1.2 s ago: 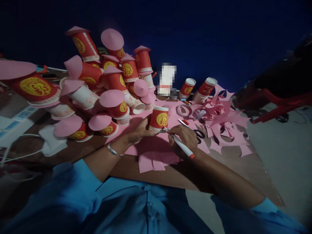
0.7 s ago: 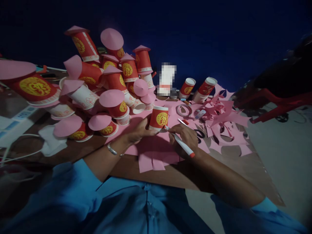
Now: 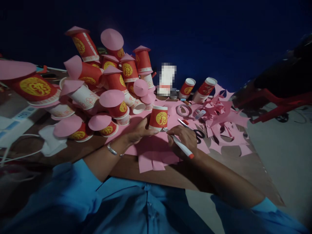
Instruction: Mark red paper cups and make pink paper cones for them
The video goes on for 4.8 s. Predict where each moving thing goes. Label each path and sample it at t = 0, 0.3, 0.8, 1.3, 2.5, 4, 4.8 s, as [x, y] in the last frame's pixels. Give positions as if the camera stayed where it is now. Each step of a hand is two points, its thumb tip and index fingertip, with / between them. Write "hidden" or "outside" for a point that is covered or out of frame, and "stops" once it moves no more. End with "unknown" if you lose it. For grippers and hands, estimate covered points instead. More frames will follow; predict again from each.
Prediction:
left hand: [160, 132]/[160, 117] [160, 132]/[160, 116] [156, 128]/[158, 109] [161, 131]/[161, 115] stops
right hand: [169, 133]/[167, 135] [169, 136]/[166, 135] [170, 132]/[169, 127] [168, 137]/[167, 132] [168, 138]/[166, 138] stops

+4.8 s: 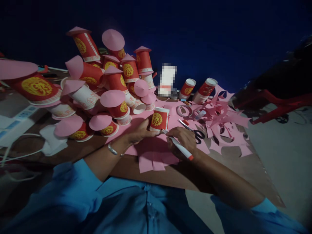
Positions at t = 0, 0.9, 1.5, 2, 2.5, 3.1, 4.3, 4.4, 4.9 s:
left hand: [163, 134]/[162, 117] [163, 135]/[162, 117] [164, 135]/[163, 118] [162, 135]/[162, 118] [161, 134]/[162, 118] [162, 133]/[162, 117] [159, 129]/[161, 112] stops
right hand: [167, 136]/[166, 137] [168, 135]/[166, 136] [168, 134]/[166, 135] [169, 134]/[167, 135] [170, 133]/[168, 135] [169, 133]/[167, 135] [168, 134]/[167, 130] [167, 135]/[166, 130] [168, 138]/[166, 136]

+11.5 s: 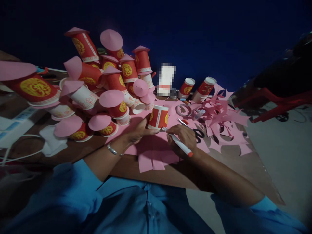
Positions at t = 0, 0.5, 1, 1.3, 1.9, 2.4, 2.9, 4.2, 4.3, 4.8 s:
left hand: [160, 132]/[160, 114] [161, 132]/[160, 115] [156, 127]/[159, 113] [157, 127]/[160, 117] [160, 130]/[161, 114] [161, 132]/[161, 115] stops

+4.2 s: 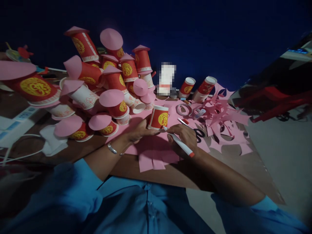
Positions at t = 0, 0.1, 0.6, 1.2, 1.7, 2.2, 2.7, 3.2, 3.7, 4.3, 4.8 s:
left hand: [161, 134]/[162, 117] [161, 134]/[162, 117] [162, 133]/[162, 116] [163, 133]/[162, 117] [162, 134]/[161, 116] [162, 134]/[162, 117] [161, 133]/[162, 116] [160, 133]/[163, 117] [161, 132]/[161, 117] [162, 132]/[163, 115] [158, 124]/[161, 109]
right hand: [167, 134]/[166, 133] [167, 134]/[166, 134] [167, 135]/[166, 135] [166, 135]/[163, 135] [167, 134]/[166, 136] [168, 133]/[167, 133] [167, 133]/[166, 134] [169, 132]/[167, 133] [168, 133]/[166, 134] [167, 134]/[165, 135] [170, 131]/[170, 125]

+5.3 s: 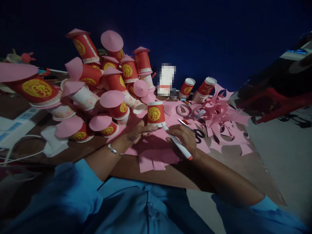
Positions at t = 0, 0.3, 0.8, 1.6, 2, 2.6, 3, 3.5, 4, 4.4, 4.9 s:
red paper cup with gold emblem: [156, 114] [156, 116] [158, 118] stops

